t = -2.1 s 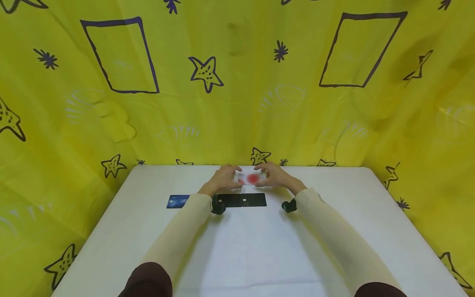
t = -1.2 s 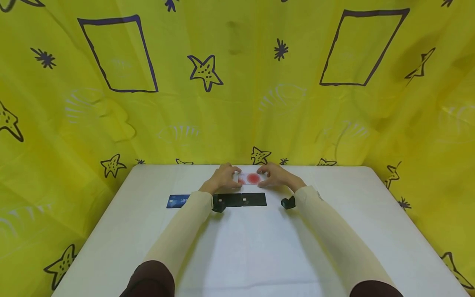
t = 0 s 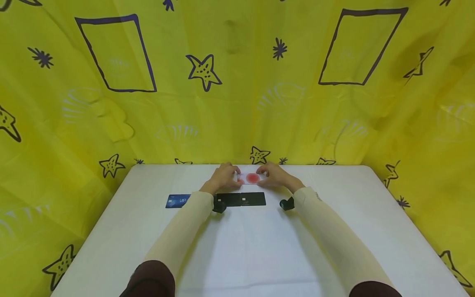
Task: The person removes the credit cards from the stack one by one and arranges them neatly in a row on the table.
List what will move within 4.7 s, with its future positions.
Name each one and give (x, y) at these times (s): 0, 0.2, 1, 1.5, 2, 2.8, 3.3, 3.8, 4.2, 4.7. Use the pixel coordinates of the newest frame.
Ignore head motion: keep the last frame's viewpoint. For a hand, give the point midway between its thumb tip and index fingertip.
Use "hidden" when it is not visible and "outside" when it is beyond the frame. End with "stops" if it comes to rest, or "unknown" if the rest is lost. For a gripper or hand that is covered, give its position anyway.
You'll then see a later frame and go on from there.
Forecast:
white card with red circles: (249, 178) (249, 179) (250, 179) (249, 177) (250, 176) (254, 176) (258, 176) (264, 178) (270, 180) (275, 183)
left hand: (245, 180) (245, 180) (245, 180) (244, 180) (245, 178) (249, 178) (254, 180) (260, 182) (264, 183) (268, 186)
right hand: (260, 180) (260, 180) (260, 180) (259, 179) (261, 177) (265, 177) (270, 178) (277, 179) (282, 181) (288, 184)

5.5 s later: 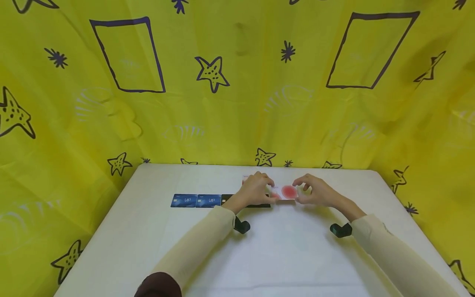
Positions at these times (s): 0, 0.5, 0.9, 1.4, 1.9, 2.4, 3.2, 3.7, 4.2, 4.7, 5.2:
right hand: (299, 193) (299, 198) (297, 200) (295, 202) (295, 202) (295, 202) (295, 202) (296, 203) (295, 203) (295, 200) (295, 192)

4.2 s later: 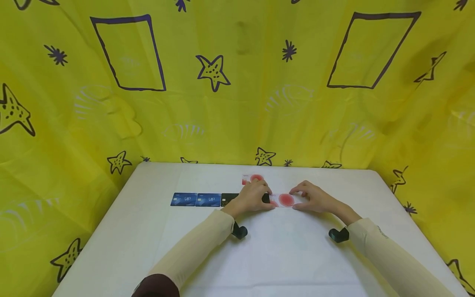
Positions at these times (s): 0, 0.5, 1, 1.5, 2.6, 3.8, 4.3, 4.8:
left hand: (277, 202) (279, 199) (278, 192) (270, 187) (257, 181) (250, 180) stops
right hand: (295, 202) (295, 199) (295, 191) (291, 187) (274, 180) (265, 179) stops

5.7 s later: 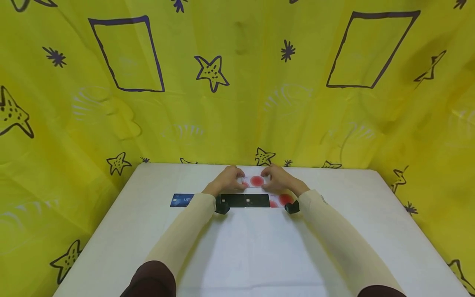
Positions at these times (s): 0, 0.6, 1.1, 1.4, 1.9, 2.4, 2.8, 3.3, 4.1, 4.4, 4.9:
white card with red circles: (254, 181) (253, 181) (254, 178) (256, 177) (258, 178) (263, 180) (268, 181) (276, 183) (290, 187) (293, 189) (300, 192)
left hand: (249, 183) (249, 184) (250, 181) (251, 181) (253, 181) (259, 184) (264, 185) (271, 186) (285, 189) (288, 191) (294, 194)
right hand: (264, 184) (264, 183) (266, 179) (268, 179) (271, 180) (276, 182) (281, 184) (289, 185) (304, 189) (308, 191) (313, 194)

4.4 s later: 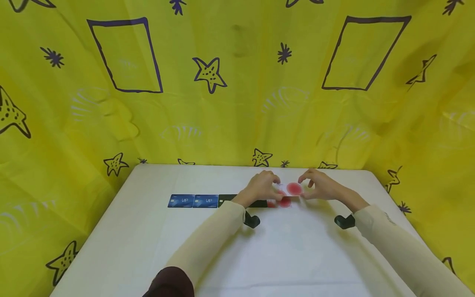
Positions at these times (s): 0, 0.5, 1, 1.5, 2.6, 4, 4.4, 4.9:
white card with red circles: (290, 189) (296, 192) (301, 196) (303, 198) stops
left hand: (285, 191) (291, 194) (295, 197) (298, 199) stops
right hand: (304, 191) (310, 194) (314, 197) (318, 199) stops

